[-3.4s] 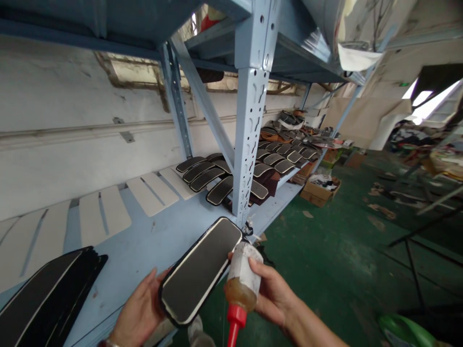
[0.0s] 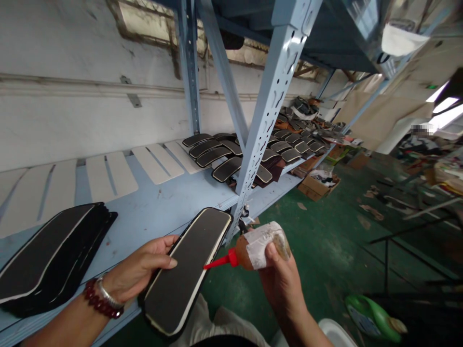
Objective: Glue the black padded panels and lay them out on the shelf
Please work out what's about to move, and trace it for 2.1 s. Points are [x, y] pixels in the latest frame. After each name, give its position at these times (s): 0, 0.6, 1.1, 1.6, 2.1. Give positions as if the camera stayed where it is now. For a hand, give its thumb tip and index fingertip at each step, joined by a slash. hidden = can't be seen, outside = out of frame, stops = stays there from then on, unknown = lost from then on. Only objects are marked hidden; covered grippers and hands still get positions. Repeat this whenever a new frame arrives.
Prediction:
glue bottle with red nozzle: [260, 248] [257, 259] [248, 242] [242, 230] [254, 225]
black padded panel with white edging: [188, 270] [188, 250] [194, 249] [197, 263] [196, 261]
left hand: [182, 263]/[195, 245] [185, 247]/[191, 236] [191, 248]/[193, 238] [194, 261]/[196, 246] [194, 258]/[198, 243]
right hand: [270, 243]/[267, 229] [270, 263]/[271, 233] [257, 231]/[252, 228] [249, 231]/[255, 214] [259, 228]/[266, 212]

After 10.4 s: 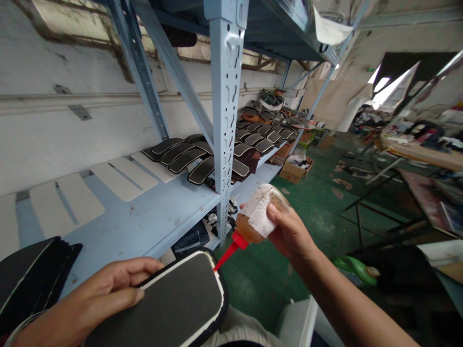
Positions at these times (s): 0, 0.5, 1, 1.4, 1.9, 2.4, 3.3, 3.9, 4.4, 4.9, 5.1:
glue bottle with red nozzle: [260, 214] [266, 217] [267, 208] [260, 216] [250, 231] [243, 249] [263, 232] [248, 251] [248, 236] stops
black padded panel with white edging: [161, 308] [159, 298] [174, 282] [176, 278] [170, 289] [170, 284] [176, 256] [170, 255] [162, 259] [146, 238] [145, 234]
left hand: [149, 292]/[160, 271] [149, 284]/[159, 262] [163, 274]/[168, 254] [171, 265]/[172, 248] [172, 258]/[172, 244] [167, 254]/[166, 241] [151, 262]/[154, 244] [147, 265]/[149, 247] [140, 273]/[138, 255] [146, 250]/[137, 239] [143, 236]/[144, 232]
right hand: [266, 206]/[257, 198] [273, 208]/[263, 199] [272, 200]/[270, 198] [266, 208]/[263, 205] [256, 225]/[253, 215] [250, 244]/[247, 224] [270, 230]/[271, 211] [256, 249]/[256, 227] [253, 234]/[256, 217] [246, 230]/[247, 227] [249, 230]/[250, 228]

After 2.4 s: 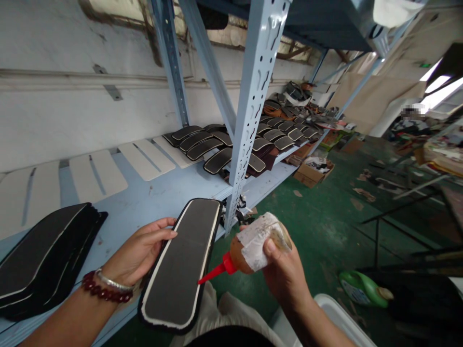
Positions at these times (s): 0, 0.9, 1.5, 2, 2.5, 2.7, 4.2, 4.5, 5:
glue bottle with red nozzle: [258, 244] [279, 231] [261, 247] [262, 232] [256, 236] [258, 235] [256, 203] [254, 206] [258, 210]
black padded panel with white edging: [182, 263] [188, 238] [183, 237] [176, 238] [162, 216] [161, 213] [166, 236] [165, 244] [170, 245]
left hand: [182, 235]/[181, 223] [166, 240]/[170, 224] [162, 242]/[165, 225] [156, 247]/[155, 231] [161, 228]/[154, 216] [159, 214]/[160, 211] [145, 236]/[159, 211] [146, 248]/[167, 235] [153, 251]/[174, 234]
right hand: [267, 241]/[263, 220] [290, 231]/[290, 211] [271, 247]/[272, 224] [270, 231]/[272, 214] [259, 225]/[260, 223] [261, 227]/[263, 224] [263, 197]/[261, 194] [260, 202]/[259, 194] [265, 204]/[264, 201]

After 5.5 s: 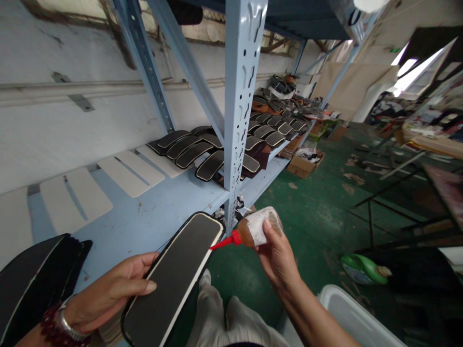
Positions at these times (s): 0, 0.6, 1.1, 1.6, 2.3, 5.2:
glue bottle with red nozzle: [259, 228] [253, 243] [253, 261] [262, 216] [267, 209] hidden
black padded panel with white edging: [174, 280] [181, 275] [182, 263] [206, 262] [215, 253] hidden
left hand: [161, 286]/[184, 261] [174, 273]/[189, 255] [179, 261]/[187, 246] [205, 267]/[208, 249] [211, 259]/[214, 243] unknown
right hand: [265, 220]/[263, 215] [259, 237]/[256, 226] [262, 260]/[260, 234] [268, 212]/[266, 206] [272, 214]/[278, 196] unknown

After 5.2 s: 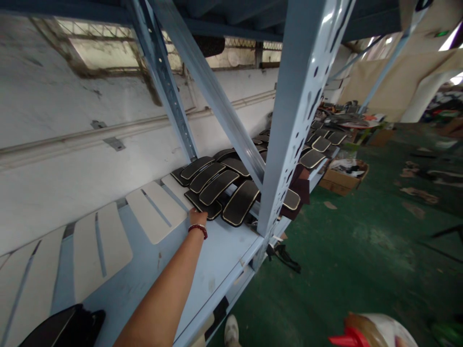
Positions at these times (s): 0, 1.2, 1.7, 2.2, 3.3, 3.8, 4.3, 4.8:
black padded panel with white edging: [51, 330] hidden hidden outside hidden hidden outside hidden

